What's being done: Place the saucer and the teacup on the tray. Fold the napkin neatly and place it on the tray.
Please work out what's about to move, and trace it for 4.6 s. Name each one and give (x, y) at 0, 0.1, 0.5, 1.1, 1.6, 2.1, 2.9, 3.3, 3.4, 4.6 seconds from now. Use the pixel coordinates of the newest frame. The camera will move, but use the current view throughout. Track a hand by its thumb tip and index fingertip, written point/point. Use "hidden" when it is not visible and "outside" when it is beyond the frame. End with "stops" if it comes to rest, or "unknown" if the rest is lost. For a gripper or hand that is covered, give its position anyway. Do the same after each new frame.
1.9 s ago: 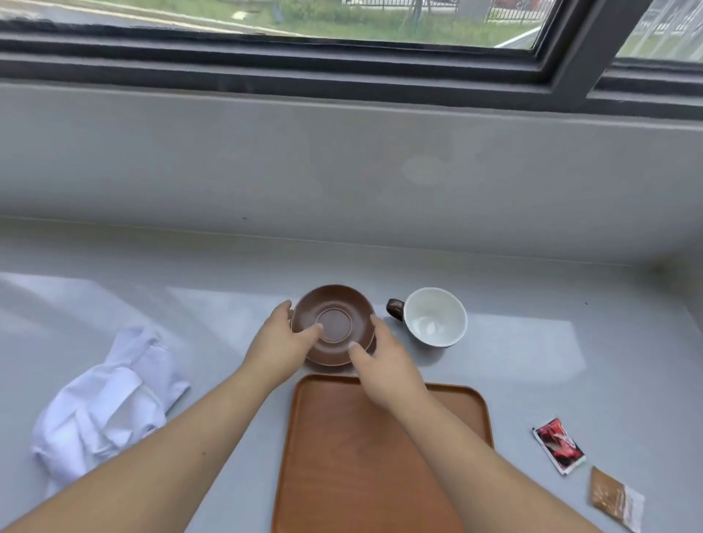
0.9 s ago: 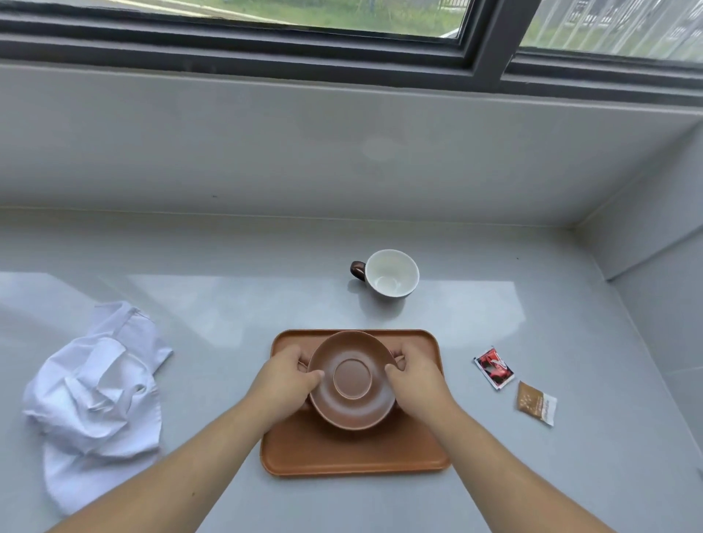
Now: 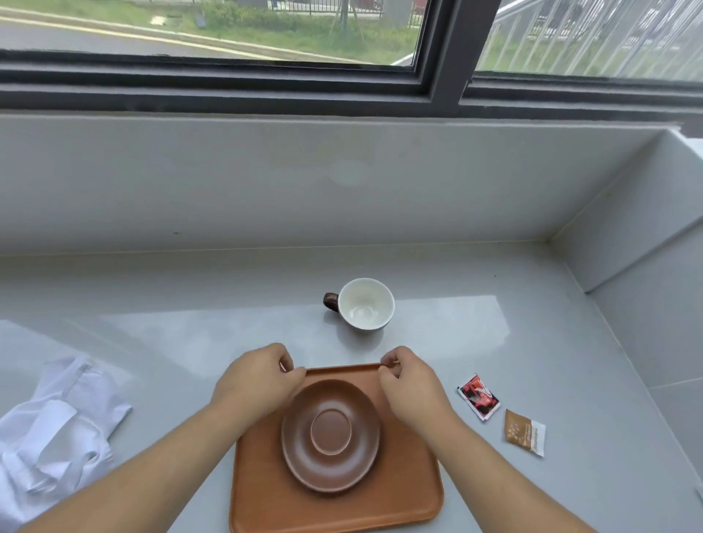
brown teacup with white interior: (366, 306) (366, 306) (366, 304) (351, 355) (334, 427) (332, 435) (325, 431) stops
white cloth napkin: (53, 440) (53, 440) (53, 440) (53, 440) (53, 440) (53, 440) (53, 440) (53, 440) (38, 484) outside
left hand: (300, 369)/(286, 373) (309, 336)/(299, 327) (329, 308)/(332, 292) (315, 363)/(308, 361) (293, 438)/(283, 442) (289, 448)/(282, 451) (184, 443)/(177, 419) outside/(2, 467) outside outside
right hand: (385, 369)/(382, 365) (391, 342)/(391, 335) (387, 313)/(387, 311) (380, 362)/(376, 360) (366, 432)/(365, 435) (363, 438)/(357, 431) (242, 385)/(239, 377) (18, 524)/(43, 477) outside/(32, 481) outside

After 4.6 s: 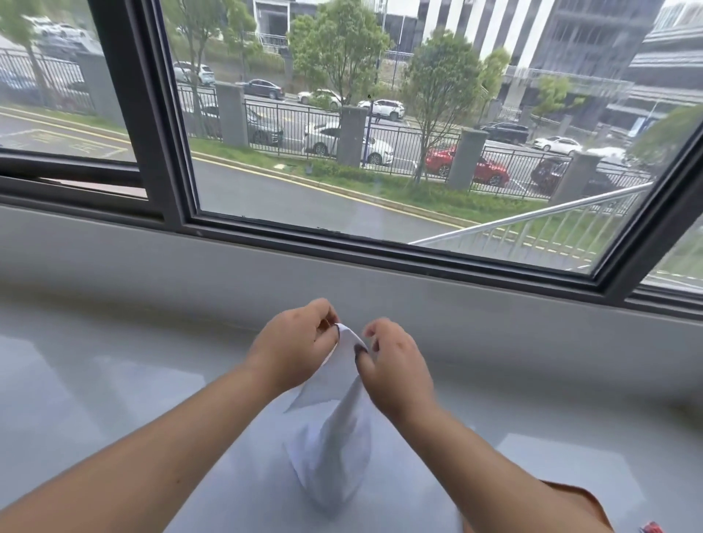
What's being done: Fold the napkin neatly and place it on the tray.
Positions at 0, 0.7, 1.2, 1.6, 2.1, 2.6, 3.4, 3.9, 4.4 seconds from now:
white cloth napkin: (333, 415) (327, 407) (355, 396) (356, 367) (362, 382) (377, 349) outside (348, 524) (343, 495)
left hand: (334, 326)/(332, 327) (318, 304)/(322, 309) (290, 303)/(291, 311) (301, 300)/(284, 306) (272, 309)/(259, 318) (268, 300)/(253, 307) outside (245, 518)/outside (259, 447)/(253, 462)
right hand: (362, 346)/(365, 341) (333, 387)/(353, 399) (377, 379)/(395, 378) (425, 322)/(443, 330) (461, 308)/(462, 319) (509, 316)/(511, 323) outside (453, 499)/(467, 509) (438, 435)/(433, 440)

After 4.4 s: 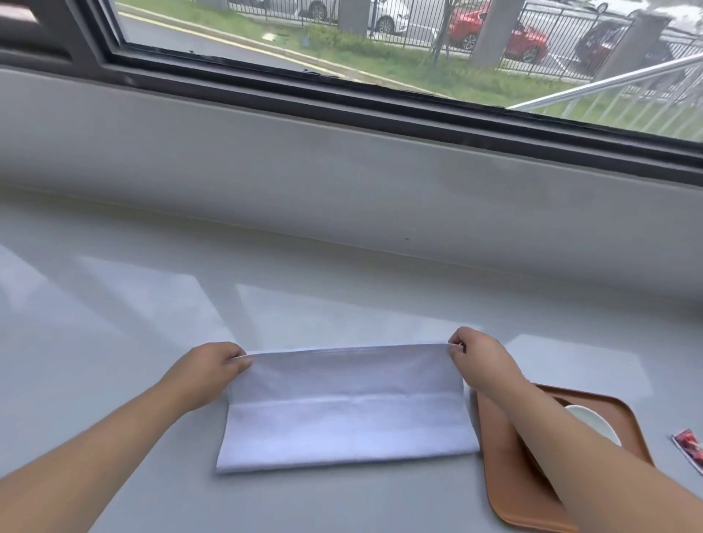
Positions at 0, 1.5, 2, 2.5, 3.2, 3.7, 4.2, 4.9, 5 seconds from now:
white cloth napkin: (347, 407) (351, 413) (356, 407) (351, 385) (347, 387) (318, 381) (322, 415) (334, 411) (338, 414)
left hand: (246, 359)/(239, 376) (247, 472)/(260, 434) (252, 410)/(239, 421) (253, 357)/(244, 365) (249, 364)/(242, 364) (229, 438)/(219, 436) (231, 511)/(228, 497) (275, 491)/(264, 494) (293, 500)/(291, 498)
right hand: (460, 347)/(454, 353) (464, 456)/(461, 458) (470, 421)/(469, 425) (457, 358)/(450, 359) (401, 415)/(419, 424) (368, 440)/(359, 409) outside/(347, 492) (371, 529)/(361, 480) (365, 531)/(356, 470)

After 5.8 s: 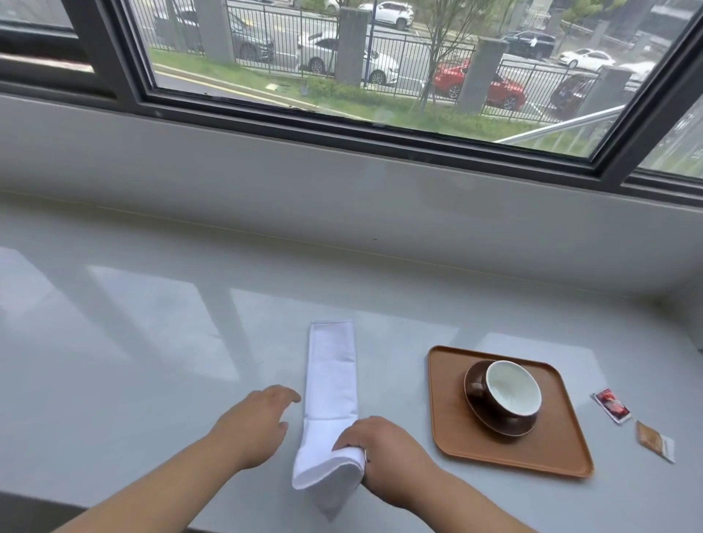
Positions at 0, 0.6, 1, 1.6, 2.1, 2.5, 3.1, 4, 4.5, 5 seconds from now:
white cloth napkin: (331, 412) (332, 357) (335, 363) (334, 362) (331, 396) (328, 383) (333, 371) (338, 376) (396, 376) (433, 378)
left hand: (281, 418)/(297, 396) (311, 377)/(322, 363) (316, 357)/(305, 354) (310, 406)/(309, 401) (319, 444)/(317, 413) (314, 390)/(315, 392) (317, 360)/(298, 365) (319, 367)/(324, 352) (393, 384)/(390, 367) (445, 376)/(438, 359)
right hand: (354, 457)/(335, 453) (348, 330)/(343, 331) (351, 322)/(356, 324) (357, 419)/(353, 385) (359, 420)/(348, 416) (350, 377)/(355, 387) (350, 348)/(357, 363) (355, 359)/(365, 366) (409, 356)/(403, 347) (436, 353)/(429, 347)

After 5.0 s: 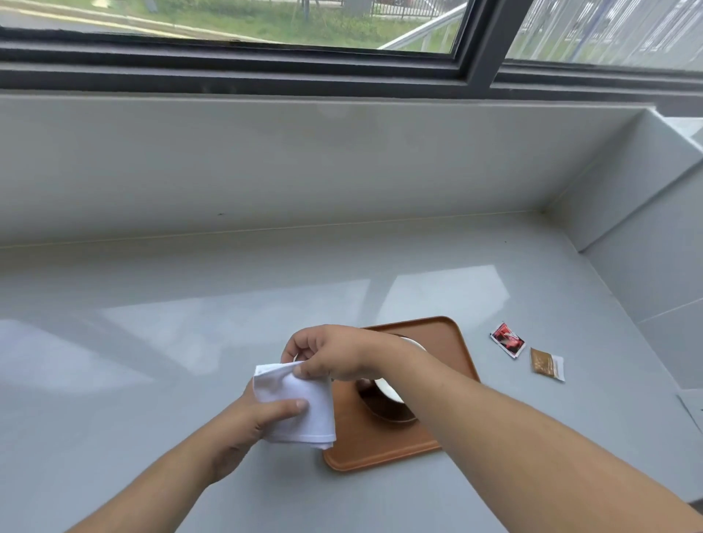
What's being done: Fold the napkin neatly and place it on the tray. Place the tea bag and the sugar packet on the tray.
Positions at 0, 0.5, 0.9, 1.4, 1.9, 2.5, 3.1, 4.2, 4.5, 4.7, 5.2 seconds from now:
white cloth napkin: (297, 406) (319, 411) (331, 423) (343, 424) (346, 420) (354, 421) (348, 428) (341, 426) (343, 416) stops
left hand: (308, 404)/(307, 371) (306, 428)/(300, 439) (310, 438)/(299, 456) (329, 430)/(310, 445) (329, 434)/(311, 446) (342, 441)/(302, 447) (345, 447)/(310, 460) (322, 406)/(298, 423) (379, 333)/(377, 326) (462, 331)/(457, 312) (533, 340)/(497, 325)
right hand: (298, 369)/(287, 365) (328, 366)/(311, 367) (345, 377)/(346, 384) (345, 384)/(352, 381) (345, 371)/(345, 374) (353, 370)/(352, 375) (329, 382)/(342, 389) (344, 404)/(342, 402) (436, 351)/(432, 338) (514, 344)/(513, 325) (549, 359)/(570, 358)

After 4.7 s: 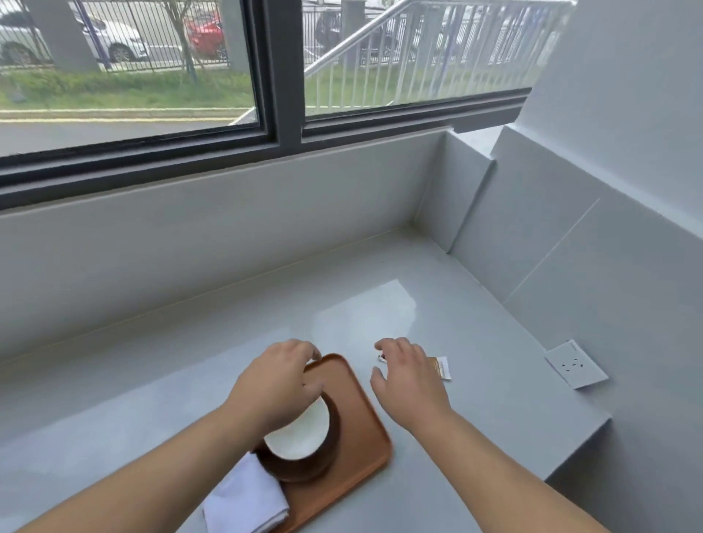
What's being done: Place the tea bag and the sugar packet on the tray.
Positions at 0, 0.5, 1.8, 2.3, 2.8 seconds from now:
red tea bag packet: (395, 356) (402, 353) (316, 364) (315, 374) (318, 377)
brown and white sugar packet: (438, 367) (431, 368) (337, 361) (333, 372) (333, 373)
left hand: (321, 374)/(319, 355) (413, 351)/(382, 346) (318, 366)/(305, 364) (317, 377)/(293, 367) (317, 368)/(292, 365)
right hand: (377, 368)/(376, 348) (431, 364)/(451, 356) (345, 347)/(334, 347) (338, 354)/(340, 345) (329, 356)/(345, 347)

